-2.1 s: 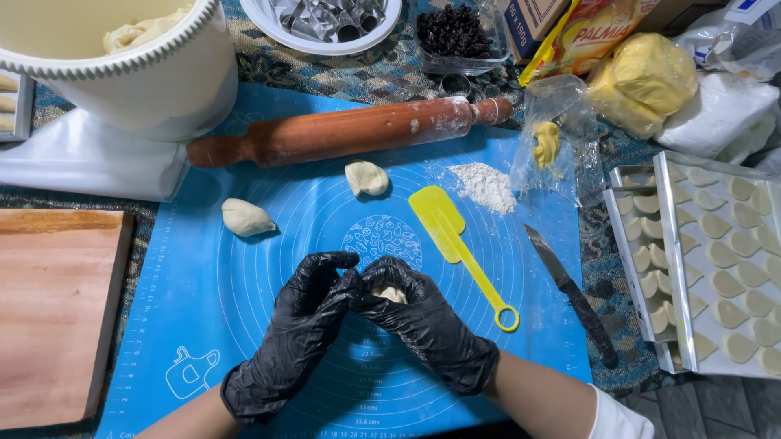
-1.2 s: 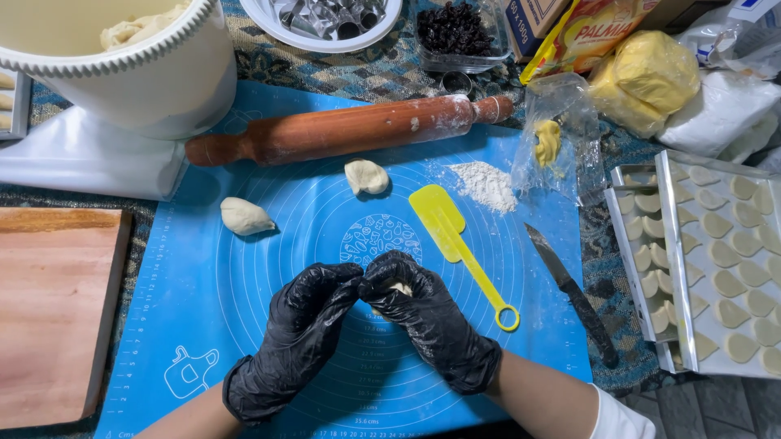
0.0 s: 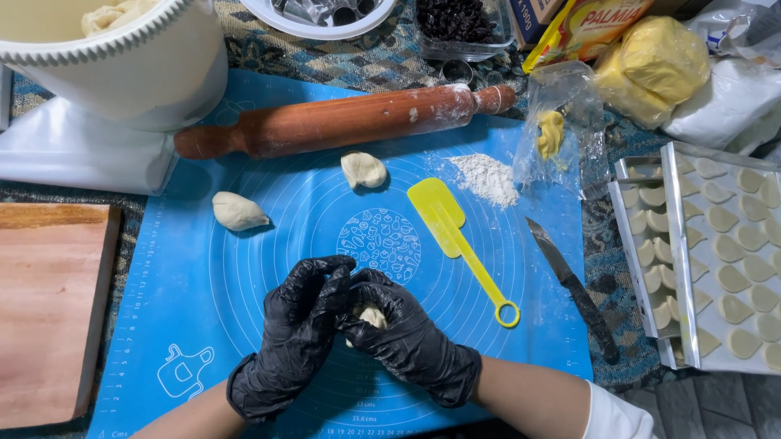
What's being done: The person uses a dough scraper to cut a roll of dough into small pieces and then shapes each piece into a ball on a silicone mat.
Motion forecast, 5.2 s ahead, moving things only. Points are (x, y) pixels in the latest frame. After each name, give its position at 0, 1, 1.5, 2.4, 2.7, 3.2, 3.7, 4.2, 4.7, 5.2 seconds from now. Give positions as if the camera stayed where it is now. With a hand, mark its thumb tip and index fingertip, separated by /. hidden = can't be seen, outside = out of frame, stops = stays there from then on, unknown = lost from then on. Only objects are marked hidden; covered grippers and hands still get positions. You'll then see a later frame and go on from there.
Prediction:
kneaded piece of dough: (370, 318) (350, 288) (367, 287) (345, 275) (341, 258) (339, 297) (348, 280) (346, 293) (327, 253) (343, 297)
left hand: (340, 281)/(348, 264) (264, 285)/(289, 281) (275, 287)/(295, 257) (333, 265)/(340, 255) (338, 282)/(336, 222) (351, 291)/(346, 295) (353, 297)/(357, 263) (346, 294)/(353, 280) (337, 275)/(335, 224) (343, 296)/(354, 283)
right hand: (340, 325)/(335, 307) (354, 299)/(349, 271) (378, 286)/(369, 282) (361, 288)/(354, 253) (370, 276)/(361, 252) (345, 314)/(341, 257) (365, 274)/(338, 259) (356, 299)/(357, 288) (378, 282)/(357, 254) (349, 308)/(354, 260)

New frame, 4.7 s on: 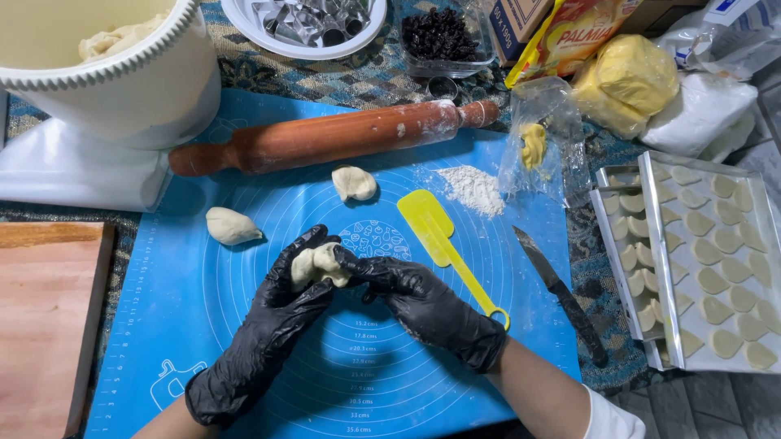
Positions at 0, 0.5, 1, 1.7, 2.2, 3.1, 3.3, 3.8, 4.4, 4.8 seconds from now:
kneaded piece of dough: (321, 265) (338, 307) (341, 303) (314, 304) (343, 316) (344, 309) (346, 308) (334, 330) (358, 310) (349, 312)
left hand: (331, 285)/(329, 237) (337, 306)/(348, 293) (333, 302)/(322, 236) (314, 310)/(328, 294) (351, 326)/(367, 290) (362, 323)/(375, 295) (354, 320)/(363, 312) (325, 339)/(322, 302) (356, 332)/(375, 297) (357, 323)/(370, 287)
right hand: (372, 291)/(350, 265) (344, 317)/(348, 271) (343, 309)/(340, 278) (347, 328)/(323, 300) (344, 324)/(327, 294) (363, 307)/(367, 295) (364, 312)/(365, 299) (353, 332)/(340, 282) (359, 303)/(353, 270) (355, 309)/(351, 298)

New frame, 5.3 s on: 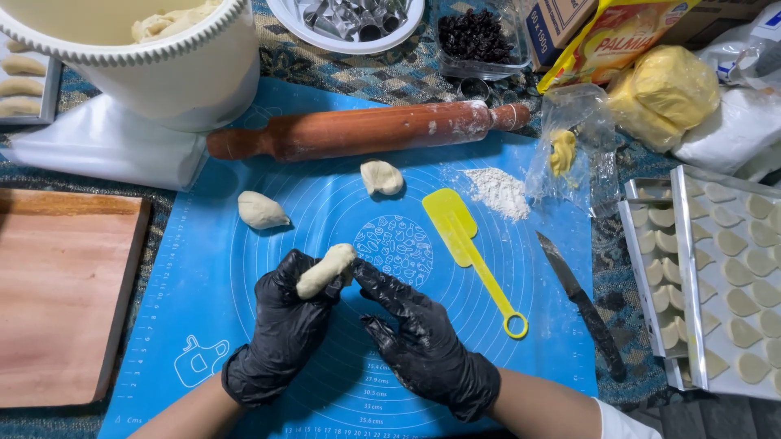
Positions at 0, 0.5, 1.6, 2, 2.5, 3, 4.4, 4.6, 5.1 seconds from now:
kneaded piece of dough: (326, 271) (345, 290) (376, 305) (351, 291) (380, 294) (360, 294) (332, 292) stops
left hand: (332, 275)/(328, 269) (334, 295)/(329, 290) (368, 297)/(379, 303) (350, 277)/(343, 288) (351, 267)/(344, 270) (359, 288)/(360, 287) (340, 280)/(337, 285) (341, 271)/(333, 280) (337, 255)/(344, 277)
right hand: (365, 317)/(360, 271) (357, 327)/(359, 270) (365, 321)/(365, 318) (363, 317)/(346, 313) (391, 291)/(386, 302) (373, 307)/(369, 291) (588, 186)/(586, 157) (584, 189)/(581, 157) (557, 194)/(555, 178)

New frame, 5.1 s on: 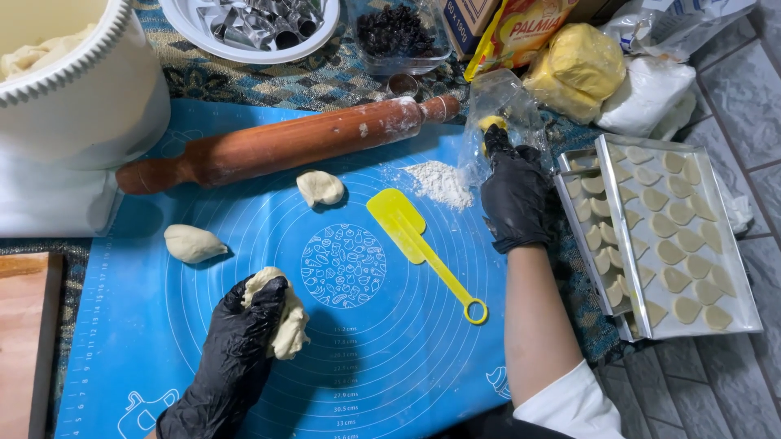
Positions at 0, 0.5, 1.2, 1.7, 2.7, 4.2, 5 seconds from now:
kneaded piece of dough: (281, 313) (281, 313) (280, 312) (281, 289) (292, 271) (324, 298) (315, 291)
small dab of margarine: hidden hidden (493, 165) (522, 146) (471, 153) hidden hidden
clear plastic sheet with margarine lump: (495, 128) (493, 131) (490, 135) (480, 138) stops
left hand: (282, 280)/(294, 300) (282, 278)/(288, 313) (279, 276)/(292, 306) (253, 261)/(268, 306) (258, 272)/(285, 271) (301, 303)/(322, 287) (294, 292)/(315, 289)
right hand: (499, 178)/(495, 162) (499, 176)/(503, 172) (517, 181)/(516, 180) (532, 154)/(529, 137) (488, 178)/(482, 155) (374, 297)/(332, 309) (363, 308)/(324, 326)

